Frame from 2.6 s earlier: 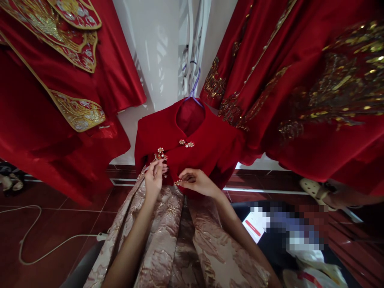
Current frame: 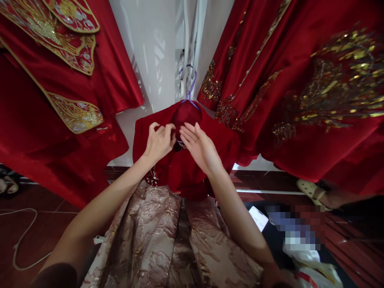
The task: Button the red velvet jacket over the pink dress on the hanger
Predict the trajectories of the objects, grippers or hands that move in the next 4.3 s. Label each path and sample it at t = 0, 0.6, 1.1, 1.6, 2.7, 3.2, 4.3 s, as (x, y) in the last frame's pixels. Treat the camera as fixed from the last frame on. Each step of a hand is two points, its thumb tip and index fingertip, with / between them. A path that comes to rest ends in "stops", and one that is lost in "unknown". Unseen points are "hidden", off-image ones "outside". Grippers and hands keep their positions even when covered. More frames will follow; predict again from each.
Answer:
red velvet jacket: (185, 160) (184, 133) (183, 145) (136, 166) stops
pink brocade dress: (175, 238) (175, 238) (173, 214) (175, 215) (176, 220) (174, 223) (172, 215)
left hand: (173, 137)/(178, 128) (141, 123)/(142, 115) (140, 142)/(134, 140) (151, 119)/(153, 120) (194, 150)/(194, 153) (184, 157)/(184, 157) (133, 134)/(136, 138)
right hand: (194, 126)/(185, 124) (213, 127)/(221, 130) (222, 126)/(224, 139) (229, 127)/(227, 126) (232, 153)/(227, 153) (246, 145)/(245, 146) (222, 120)/(223, 120)

